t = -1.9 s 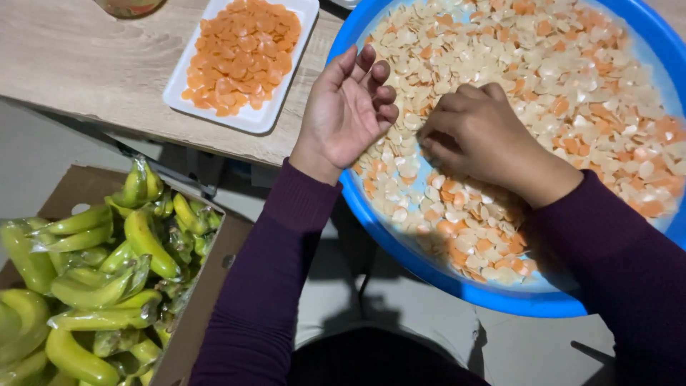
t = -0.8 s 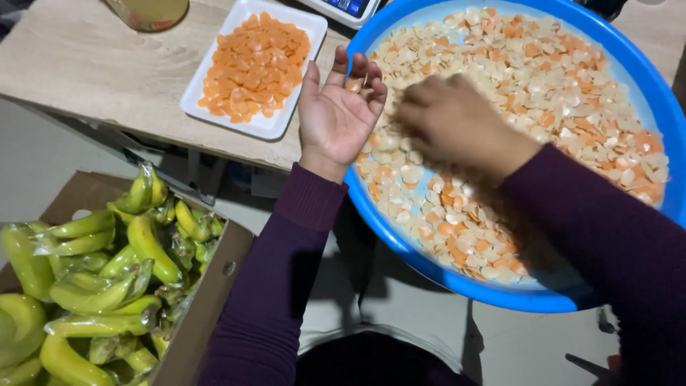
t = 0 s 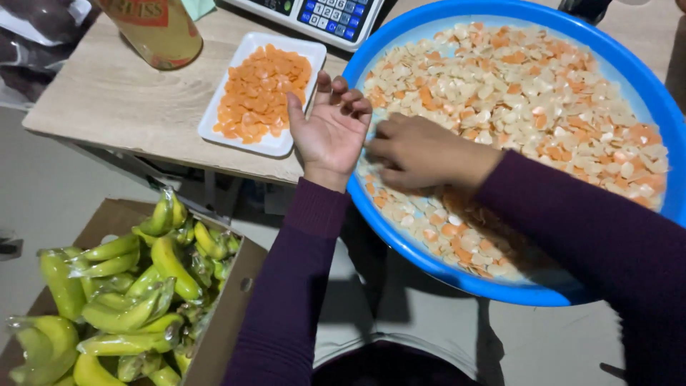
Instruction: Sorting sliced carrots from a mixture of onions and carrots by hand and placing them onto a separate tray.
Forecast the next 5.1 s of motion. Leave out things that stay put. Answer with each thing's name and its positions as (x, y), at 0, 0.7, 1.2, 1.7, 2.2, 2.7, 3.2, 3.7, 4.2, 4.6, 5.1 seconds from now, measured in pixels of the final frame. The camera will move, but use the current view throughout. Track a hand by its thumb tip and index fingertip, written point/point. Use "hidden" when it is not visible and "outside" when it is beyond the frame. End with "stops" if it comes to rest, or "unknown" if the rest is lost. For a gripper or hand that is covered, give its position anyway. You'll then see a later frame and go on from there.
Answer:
handful of orange carrot slices: (346, 107) (363, 112) (366, 117) (367, 120) (369, 122) (371, 125) stops
left hand: (288, 95)/(324, 77) (322, 93)/(348, 86) (337, 97)/(356, 93) (339, 99)/(359, 95) (320, 101)/(346, 93) (325, 101)/(350, 95) (326, 103)/(351, 96) (329, 102)/(353, 96) (328, 101)/(353, 95) (336, 102)/(362, 95) (334, 102)/(359, 95)
right hand: (379, 177)/(380, 159) (395, 182)/(388, 179) (399, 174)/(393, 179) (416, 166)/(413, 173) (386, 177)/(379, 178) (402, 168)/(407, 163) (408, 149)/(405, 142) (417, 136)/(418, 140) (396, 189)/(388, 179) (400, 167)/(405, 172) (418, 171)/(408, 166)

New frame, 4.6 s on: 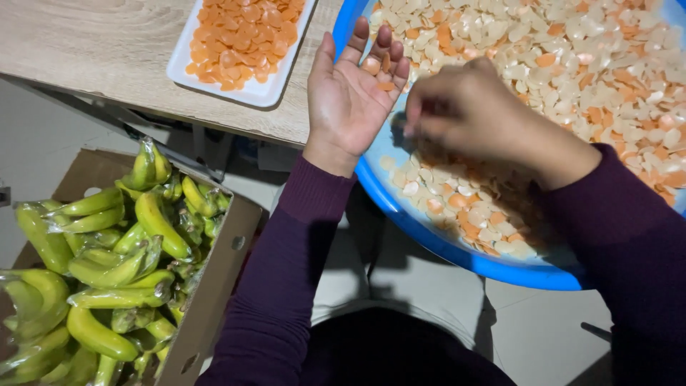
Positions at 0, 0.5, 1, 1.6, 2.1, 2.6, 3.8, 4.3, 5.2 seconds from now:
left hand: (330, 35)/(363, 27) (328, 35)/(360, 27) (332, 34)/(364, 27) (343, 32)/(375, 27) (332, 33)/(361, 27) (332, 35)/(364, 27) (339, 33)/(379, 26) (347, 32)/(388, 26) (351, 29)/(390, 27)
right hand: (406, 124)/(411, 131) (425, 129)/(414, 122) (432, 107)/(434, 111) (453, 61)/(448, 69) (401, 99)/(403, 82) (419, 86)/(417, 88) (457, 69)/(450, 58) (445, 117)/(445, 117) (439, 84)/(440, 87)

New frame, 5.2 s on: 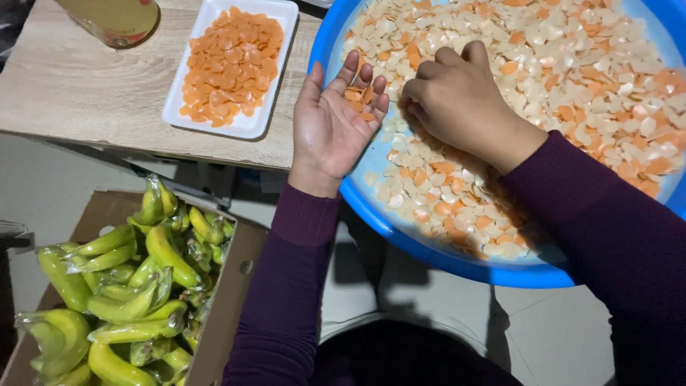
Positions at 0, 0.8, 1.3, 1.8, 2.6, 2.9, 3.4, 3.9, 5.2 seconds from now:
handful of orange carrot slices: (360, 100) (356, 101) (366, 101) (360, 98) (362, 98) (360, 98) (364, 100) (360, 100) (345, 85)
left hand: (318, 64)/(353, 58) (314, 66)/(347, 58) (325, 66)/(363, 65) (319, 67)/(354, 63) (321, 65)/(355, 62) (319, 66)/(353, 60) (326, 64)/(360, 63) (321, 65)/(354, 63) (301, 45)/(332, 44)
right hand: (409, 102)/(411, 104) (409, 95)/(406, 92) (399, 62)/(389, 54) (424, 93)/(424, 96) (399, 81)/(408, 86) (417, 131)/(426, 125) (408, 94)/(410, 97) (418, 133)/(427, 130) (404, 72)/(394, 48)

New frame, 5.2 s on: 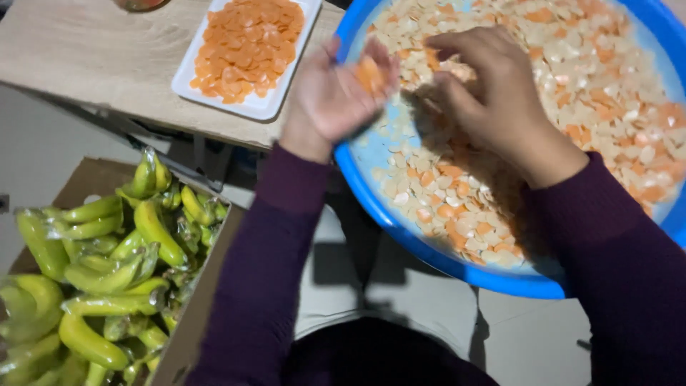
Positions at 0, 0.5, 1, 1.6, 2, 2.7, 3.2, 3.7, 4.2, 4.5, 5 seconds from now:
handful of orange carrot slices: hidden hidden hidden hidden hidden hidden hidden (474, 88) (401, 104) (408, 107) (392, 94)
right hand: (436, 69)/(429, 43) (487, 55)/(479, 42) (439, 141)/(437, 135) (479, 94)/(475, 84) (550, 68)/(536, 61) (489, 94)/(478, 84) (445, 125)/(441, 124) (473, 80)/(467, 80) (452, 55)/(443, 40) (428, 90)/(417, 74) (470, 67)/(463, 47)

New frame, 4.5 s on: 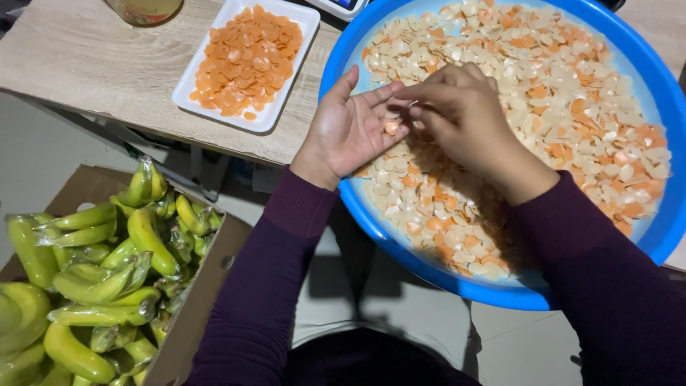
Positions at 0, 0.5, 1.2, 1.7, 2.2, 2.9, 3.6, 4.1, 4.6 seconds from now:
handful of orange carrot slices: (391, 127) (375, 114) (352, 95) (357, 98) (370, 105) (364, 103) (366, 104) (371, 106) (380, 112)
left hand: (357, 68)/(404, 83) (327, 66)/(368, 62) (320, 68)/(349, 59) (328, 68)/(363, 63) (343, 68)/(380, 71) (332, 67)/(372, 66) (334, 67)/(368, 67) (341, 68)/(373, 68) (349, 70)/(385, 73)
right hand: (408, 112)/(398, 97) (448, 91)/(440, 72) (385, 132)/(386, 126) (426, 117)/(426, 114) (423, 87)/(414, 69) (414, 119)/(414, 112) (424, 109)/(413, 107) (426, 113)/(426, 117) (416, 89)/(410, 82)

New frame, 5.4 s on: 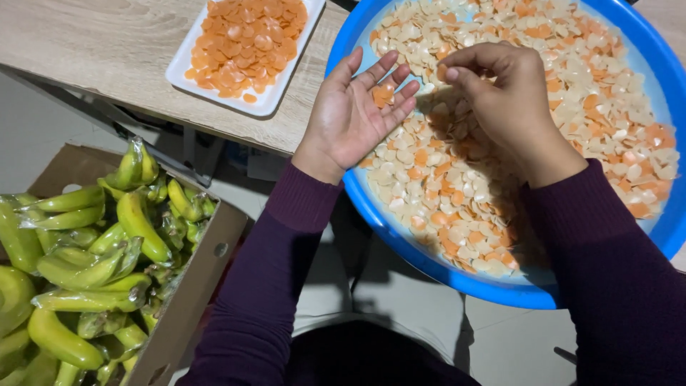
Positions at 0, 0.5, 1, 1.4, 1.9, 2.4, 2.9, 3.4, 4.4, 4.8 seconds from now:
handful of orange carrot slices: (383, 95) (381, 94) (375, 89) (373, 85) (373, 85) (374, 87) (375, 89) (393, 102) (376, 85) (374, 86)
left hand: (359, 52)/(392, 56) (351, 52)/(384, 56) (343, 50)/(375, 50) (332, 49)/(367, 44) (338, 48)/(366, 43) (338, 50)/(367, 43) (338, 51)/(367, 45) (372, 52)/(408, 65) (343, 50)/(379, 45) (339, 52)/(373, 50)
right hand: (445, 71)/(439, 64) (435, 118)/(435, 114) (423, 118)/(410, 101) (453, 104)/(447, 96) (419, 128)/(418, 123) (409, 131)/(403, 121) (412, 121)/(415, 116) (423, 85)/(430, 85) (416, 128)/(415, 125) (430, 105)/(418, 105)

